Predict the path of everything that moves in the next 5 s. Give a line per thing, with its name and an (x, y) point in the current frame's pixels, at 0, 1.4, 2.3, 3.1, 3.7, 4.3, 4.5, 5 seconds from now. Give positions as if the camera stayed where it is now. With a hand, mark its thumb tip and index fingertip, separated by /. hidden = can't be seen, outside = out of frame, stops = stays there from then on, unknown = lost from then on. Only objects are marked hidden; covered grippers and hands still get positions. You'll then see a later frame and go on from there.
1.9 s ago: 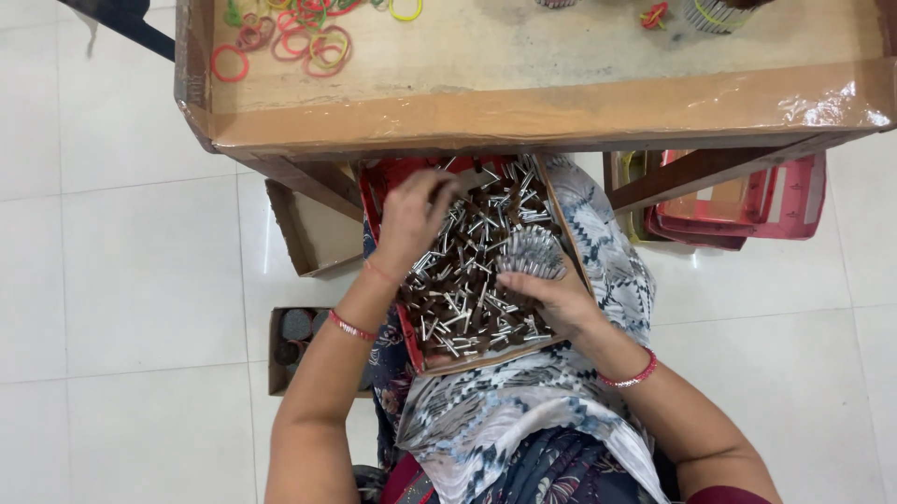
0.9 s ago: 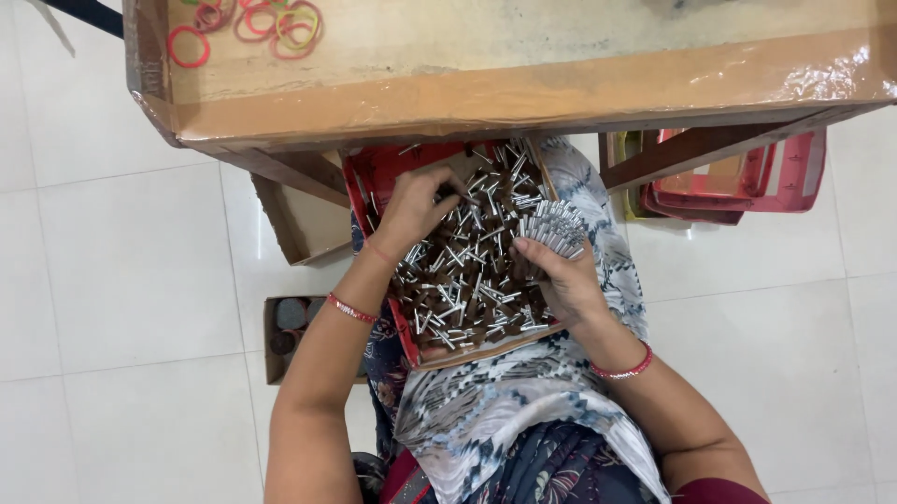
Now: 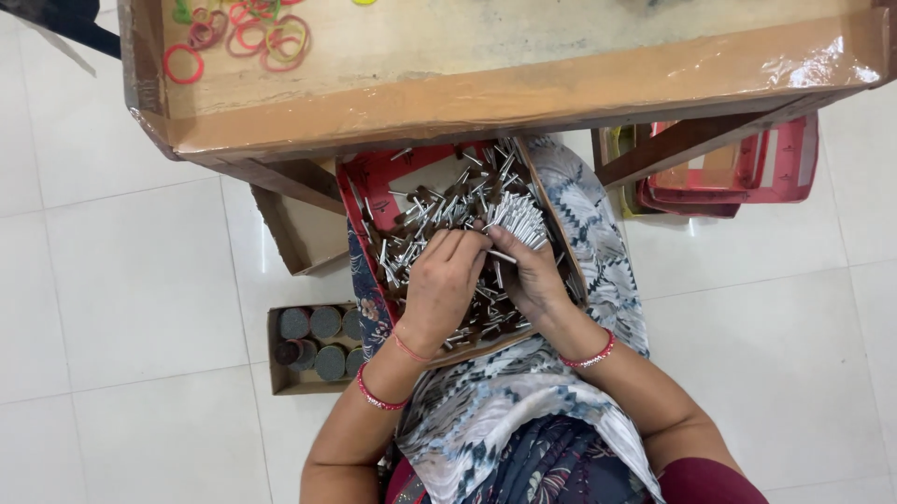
large bundle of metal-stemmed brown brushes: (516, 228) (503, 271) (551, 246) (524, 234) (509, 281) (524, 253) (518, 245) (516, 232)
left hand: (485, 253)/(484, 245) (504, 315)/(518, 232) (496, 191)/(488, 171) (473, 254)/(473, 241) (497, 319)/(522, 259) (404, 210)/(397, 205) (408, 218)/(402, 210) (443, 238)/(438, 213)
right hand: (497, 231)/(493, 219) (481, 295)/(480, 251) (522, 265)/(529, 239) (514, 242)/(507, 236) (489, 301)/(482, 272) (498, 281)/(499, 251) (496, 266)/(499, 240) (497, 244)/(498, 232)

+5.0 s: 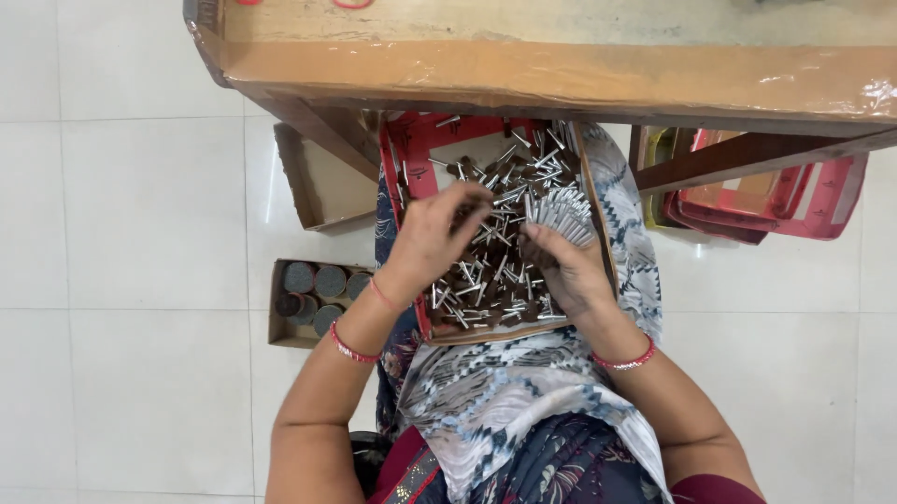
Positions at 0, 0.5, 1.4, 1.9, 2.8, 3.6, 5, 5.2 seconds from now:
large bundle of metal-stemmed brown brushes: (558, 223) (561, 226) (541, 261) (545, 261) (555, 234) (575, 225) (553, 229) (558, 227)
left hand: (487, 218)/(486, 191) (497, 223)/(501, 199) (527, 298)/(572, 232) (514, 239)/(520, 202) (512, 273)/(528, 261) (490, 182)/(484, 152) (549, 281)/(554, 212) (525, 241)/(541, 221)
right hand: (537, 232)/(539, 220) (535, 234)/(543, 214) (512, 275)/(511, 238) (528, 285)/(537, 241) (541, 236)/(533, 235) (550, 240)/(554, 220) (536, 254)/(534, 229) (524, 254)/(533, 217)

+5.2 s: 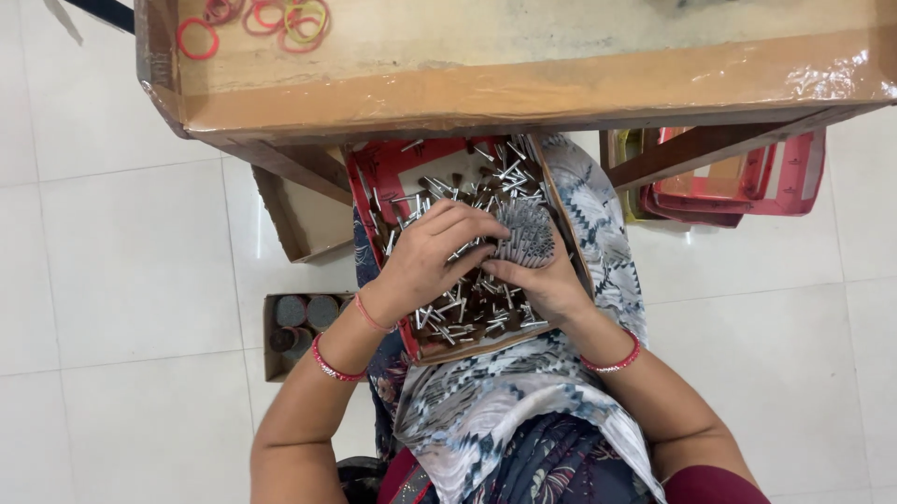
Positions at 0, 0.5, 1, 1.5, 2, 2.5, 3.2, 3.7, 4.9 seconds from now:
large bundle of metal-stemmed brown brushes: (521, 235) (519, 239) (514, 253) (513, 268) (525, 295) (536, 223) (519, 232) (505, 257) (526, 230)
left hand: (489, 252)/(499, 231) (492, 294)/(509, 280) (516, 305)/(522, 199) (500, 304)/(540, 241) (517, 331)/(542, 278) (487, 269)/(472, 240) (482, 266)/(475, 255) (494, 295)/(513, 223) outside
right hand: (494, 264)/(500, 227) (507, 255)/(494, 237) (491, 280)/(492, 232) (484, 285)/(480, 246) (505, 313)/(496, 278) (530, 229)/(513, 213) (516, 242)/(503, 228) (483, 277)/(484, 233) (491, 259)/(509, 212)

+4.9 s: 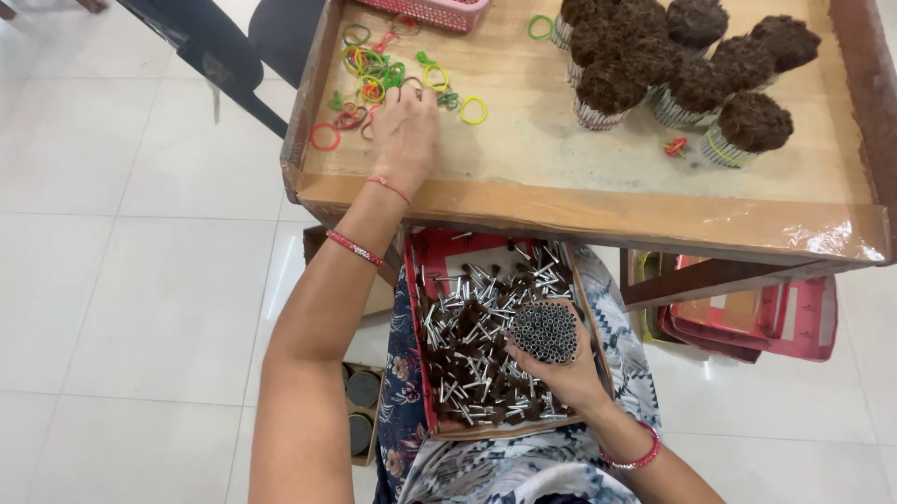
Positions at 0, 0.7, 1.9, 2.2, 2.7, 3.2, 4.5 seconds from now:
large bundle of metal-stemmed brown brushes: (545, 332) (601, 255) (548, 325) (533, 323) (540, 324) (540, 317) (515, 148)
red rubber band: hidden (474, 103) (518, 319) (518, 338) (520, 342) (540, 348) hidden
left hand: (423, 113)/(424, 100) (475, 90)/(466, 66) (470, 333)/(486, 306) (530, 372)/(512, 294) (536, 366)/(524, 290) (542, 373)/(549, 276) (520, 181)/(502, 128)
right hand: (513, 352)/(533, 315) (564, 269)/(576, 236) (524, 357)/(534, 307) (521, 344)/(538, 291) (514, 348)/(536, 308) (515, 345)/(535, 291) (551, 169)/(537, 122)

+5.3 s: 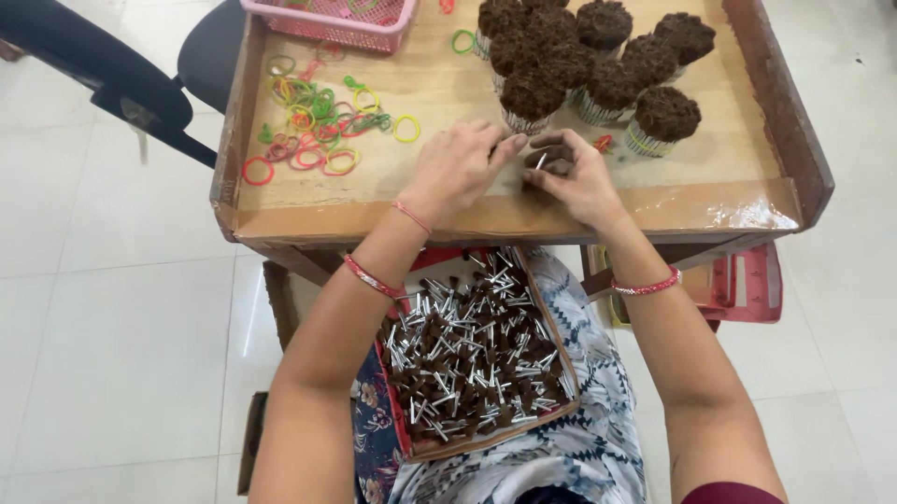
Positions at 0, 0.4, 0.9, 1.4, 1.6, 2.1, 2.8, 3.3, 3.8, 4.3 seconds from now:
large bundle of metal-stemmed brown brushes: (465, 138) (475, 122) (481, 148) (502, 155) (486, 160) (492, 165) (495, 159) (497, 153) (491, 161) (502, 162)
single metal-stemmed brown brush: (540, 162) (557, 144) (542, 147) (539, 162) (536, 161) (517, 173) hidden hidden hidden hidden
left hand: (521, 146)/(502, 146) (497, 148)/(485, 88) (494, 185)/(487, 106) (519, 172)/(517, 131) (496, 111)/(476, 50) (506, 155)/(504, 145) (506, 175)/(504, 135) (529, 157)/(511, 97) (515, 182)/(497, 116) (527, 191)/(524, 124)
right hand: (528, 171)/(533, 144) (546, 149)/(543, 134) (544, 157)/(539, 141) (540, 165)/(544, 156) (538, 165)/(540, 156) (524, 177)/(523, 167) (539, 169)/(544, 150) (550, 166)/(556, 153) (553, 170)/(560, 157) (527, 179)/(529, 163)

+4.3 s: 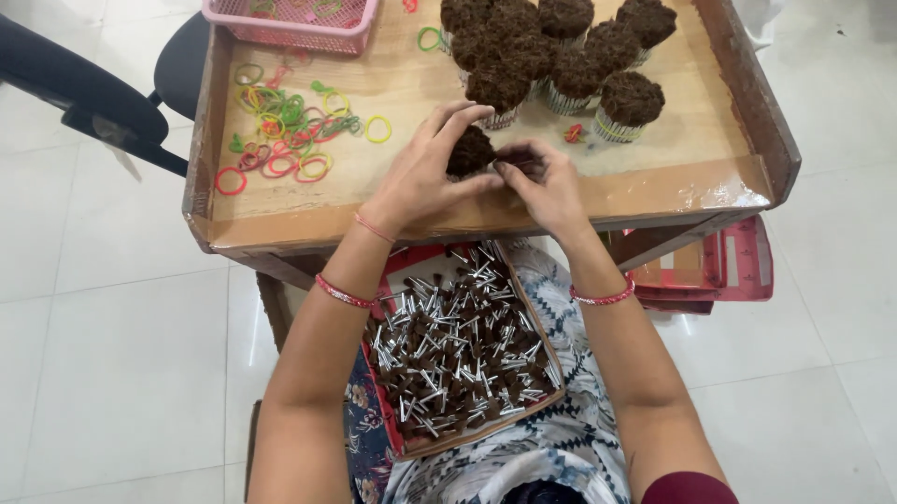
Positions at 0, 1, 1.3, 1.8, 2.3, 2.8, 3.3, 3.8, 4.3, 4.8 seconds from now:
large bundle of metal-stemmed brown brushes: (469, 151) (459, 153) (467, 146) (470, 151) (440, 194) stops
small bunch of metal-stemmed brown brushes: hidden hidden hidden hidden hidden (449, 319) (490, 341) (446, 344) (457, 353) (449, 356)
left hand: (498, 179)/(489, 111) (486, 179)/(471, 117) (483, 166)/(477, 113) (481, 174)/(476, 128) (446, 275)/(439, 266) (434, 325)/(432, 313) (402, 358)/(411, 339) (434, 363)/(432, 345) (419, 338)/(415, 327) (445, 390)/(455, 370)
right hand: (502, 167)/(503, 151) (521, 205)/(526, 193) (522, 257)/(524, 245) (521, 289)/(523, 277) (518, 305)/(520, 294) (458, 331)/(450, 320) (485, 338)/(470, 336) (449, 354)/(439, 345) (473, 346)/(457, 346) (466, 350)/(448, 354)

